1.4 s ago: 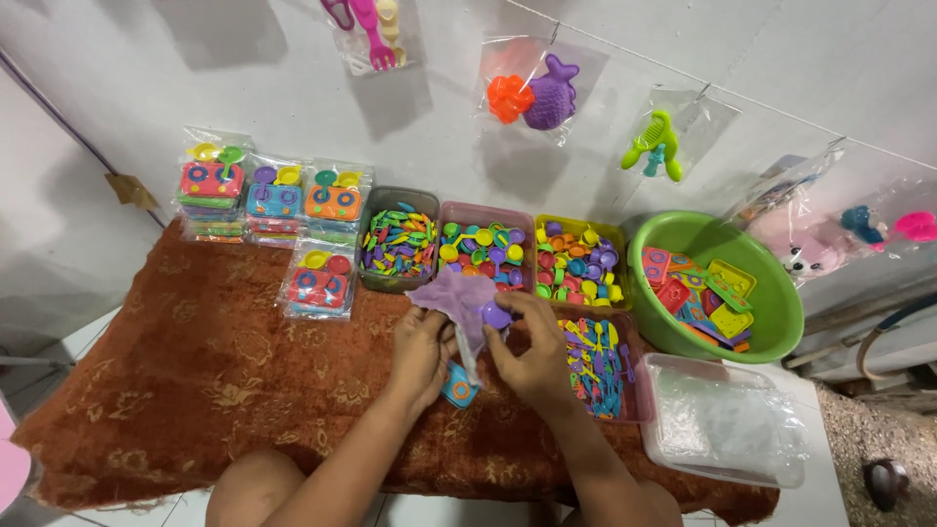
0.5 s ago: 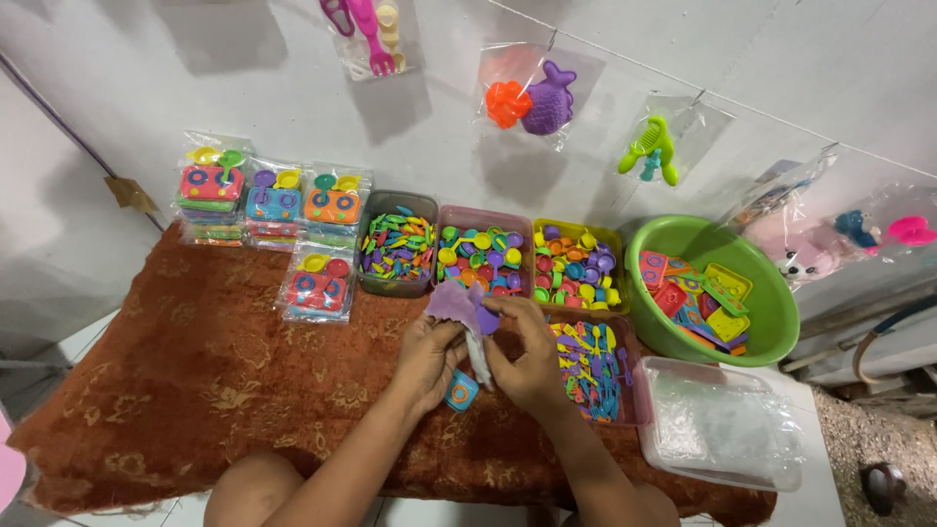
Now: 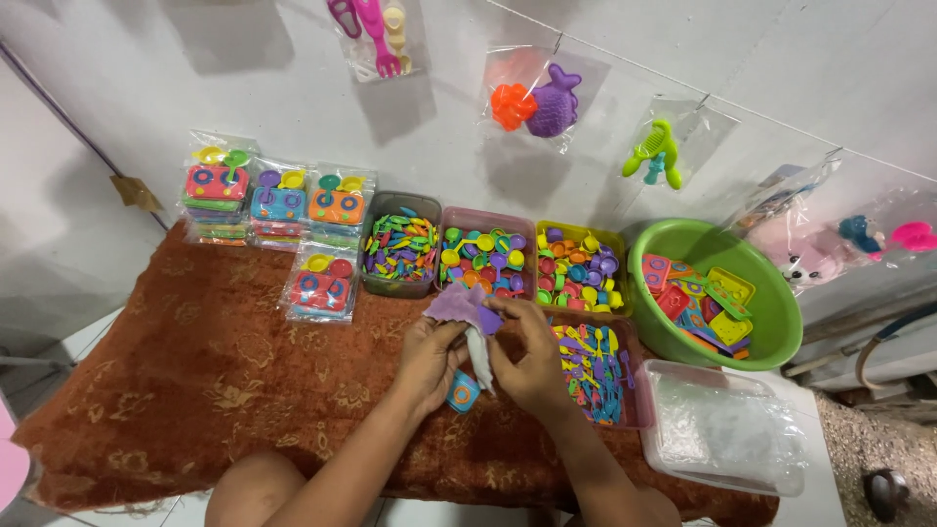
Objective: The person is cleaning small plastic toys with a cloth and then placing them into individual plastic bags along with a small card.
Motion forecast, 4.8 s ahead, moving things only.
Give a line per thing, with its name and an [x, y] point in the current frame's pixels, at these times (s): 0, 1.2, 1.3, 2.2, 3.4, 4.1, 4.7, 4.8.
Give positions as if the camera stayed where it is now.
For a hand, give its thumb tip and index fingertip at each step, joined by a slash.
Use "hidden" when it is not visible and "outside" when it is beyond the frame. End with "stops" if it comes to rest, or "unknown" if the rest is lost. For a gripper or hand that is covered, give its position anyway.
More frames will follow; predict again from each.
left hand: [472, 322]/[466, 304] [469, 317]/[464, 303] [467, 317]/[463, 301] [465, 311]/[462, 300] [453, 300]/[449, 293] [465, 307]/[451, 296] [486, 314]/[477, 309] [480, 314]/[475, 310]
right hand: [488, 336]/[489, 303] [482, 342]/[479, 299] [477, 343]/[476, 297] [478, 344]/[478, 312] [466, 367]/[466, 347] [474, 331]/[490, 312] [489, 321]/[502, 319] [481, 325]/[492, 320]

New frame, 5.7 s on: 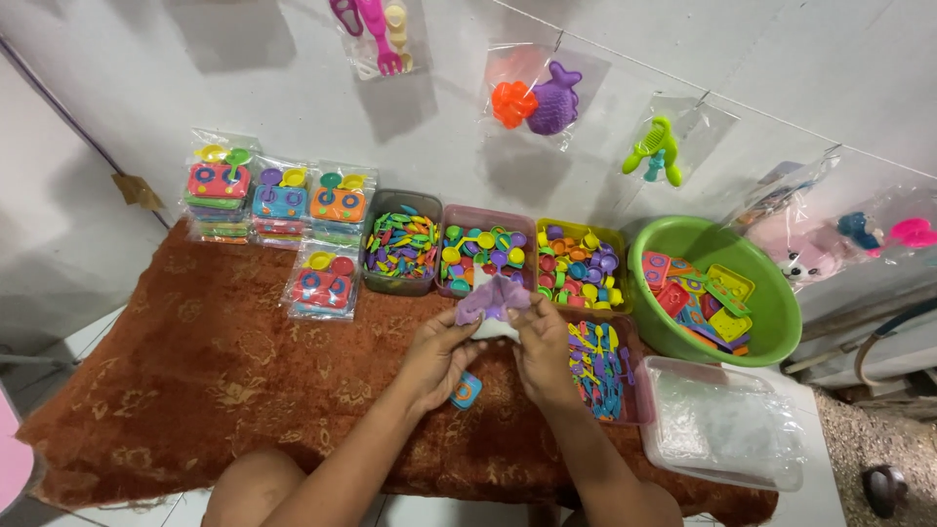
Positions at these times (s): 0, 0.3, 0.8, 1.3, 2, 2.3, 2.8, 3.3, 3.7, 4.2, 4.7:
purple and white cloth: [492, 305] [487, 313] [487, 305] [487, 310] [485, 314] [483, 312] [483, 317] [486, 310] [491, 301] [497, 326] [476, 325]
small purple toy pan: hidden hidden hidden hidden hidden hidden hidden hidden [488, 306] [482, 326] [481, 322]
left hand: [482, 315]/[485, 305] [479, 312]/[482, 305] [490, 326]/[485, 300] [495, 330]/[491, 321] [498, 328]/[491, 308] [479, 308]/[484, 312] [480, 312]/[487, 309] [485, 323]/[489, 298] [485, 337]/[479, 291] [489, 341]/[484, 318] [469, 305]/[477, 326]
right hand: [506, 308]/[514, 294] [499, 320]/[506, 302] [501, 315]/[507, 300] [500, 315]/[508, 300] [494, 325]/[503, 304] [493, 318]/[504, 299] [500, 317]/[509, 312] [505, 308]/[516, 305] [497, 315]/[518, 303] [501, 307]/[515, 305] [480, 326]/[486, 314]

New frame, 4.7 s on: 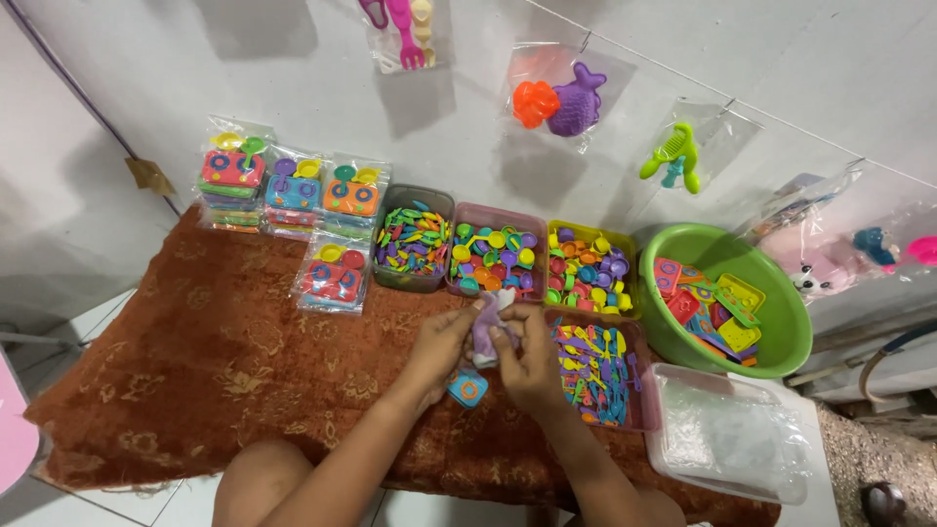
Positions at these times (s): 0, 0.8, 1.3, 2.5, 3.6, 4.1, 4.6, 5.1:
purple and white cloth: [488, 325] [499, 317] [515, 304] [508, 312] [513, 314] stops
small purple toy pan: [493, 322] [491, 314] [475, 297] [494, 309] [493, 330] [501, 327] [497, 325] [499, 317]
left hand: [482, 304]/[489, 325] [492, 324]/[495, 296] [483, 312]/[467, 284] [498, 328]/[494, 324] [498, 346]/[497, 326] [493, 348]/[501, 340] [506, 343]/[503, 335] [505, 339]/[501, 335]
right hand: [493, 326]/[498, 314] [508, 322]/[515, 308] [538, 308]/[541, 298] [513, 313]/[514, 306] [501, 320]/[513, 318] [512, 318]/[517, 316] stops

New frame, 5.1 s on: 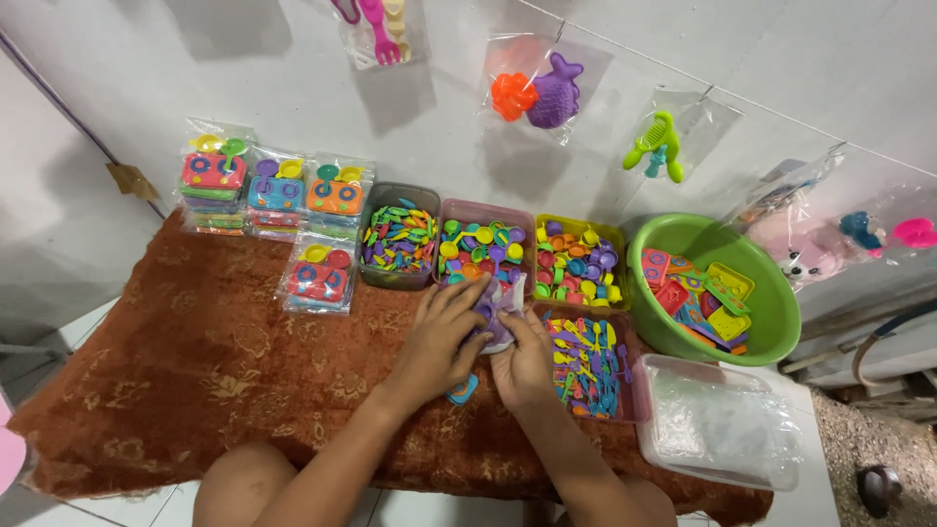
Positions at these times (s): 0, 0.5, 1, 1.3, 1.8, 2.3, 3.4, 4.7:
purple and white cloth: [501, 313] [502, 313] [505, 312] [505, 306] [503, 313] [476, 335] [466, 317] [466, 316]
small purple toy pan: [485, 313] [486, 313] [490, 323] [483, 315] [493, 328] [466, 291] hidden hidden
left hand: [492, 335]/[487, 331] [486, 335]/[487, 331] [491, 347]/[487, 341] [499, 339]/[490, 332] [494, 340]/[499, 342] [457, 295]/[467, 297] [466, 324]/[468, 316] [465, 320]/[455, 300]
right hand: [500, 313]/[504, 305] [503, 310]/[505, 301] [499, 303]/[510, 308] [495, 305]/[509, 310] [502, 302]/[508, 306] [483, 317]/[477, 309] [442, 363]/[468, 288] [470, 313]/[453, 301]

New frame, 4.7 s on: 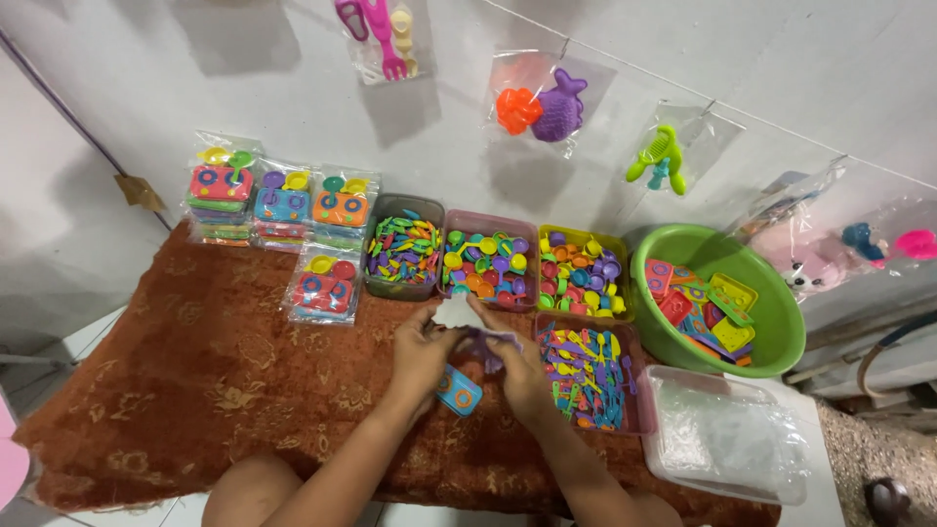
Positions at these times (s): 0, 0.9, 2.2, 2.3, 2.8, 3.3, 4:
purple and white cloth: [468, 325] [459, 319] [492, 333] [489, 334] [500, 339] [485, 376] [483, 354]
small purple toy pan: hidden hidden hidden hidden [487, 327] [485, 324] [468, 314]
left hand: [468, 330]/[458, 310] [458, 317]/[460, 306] [499, 345]/[491, 325] [500, 350]/[494, 333] [497, 336]/[489, 328] [499, 338]/[489, 315] [461, 304]/[464, 311]
right hand: [472, 322]/[455, 310] [485, 348]/[458, 309] [499, 328]/[493, 319] [499, 332]/[482, 327] [498, 328]/[489, 323] [491, 324]/[486, 337] [506, 322]/[474, 320]

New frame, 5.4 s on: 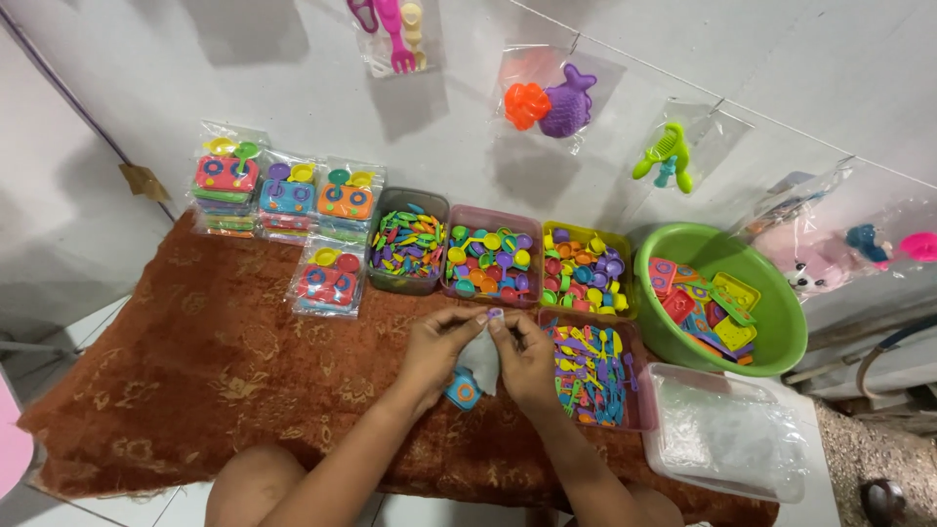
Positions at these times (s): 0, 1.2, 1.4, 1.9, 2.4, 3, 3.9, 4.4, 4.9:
purple and white cloth: [482, 354] [493, 352] [474, 355] [479, 352] [482, 343] [487, 337] [485, 365] [510, 352] [539, 332]
small purple toy pan: [493, 313] [487, 324] [477, 310] [485, 318] [470, 306] [472, 310] [477, 317] [490, 306] [530, 306]
left hand: [492, 316]/[487, 309] [492, 339]/[490, 309] [488, 316]/[474, 299] [488, 319]/[470, 327] [482, 305]/[470, 298] [491, 319]/[489, 311] [475, 300]/[474, 327] [478, 296]/[487, 294] [532, 303]/[527, 286]
right hand: [493, 316]/[486, 329] [504, 310]/[495, 321] [487, 326]/[480, 326] [505, 318]/[496, 331] [508, 311]/[493, 305] [499, 314]/[501, 312] [491, 352]/[497, 331] [505, 341]/[517, 312] [527, 326]/[533, 306]

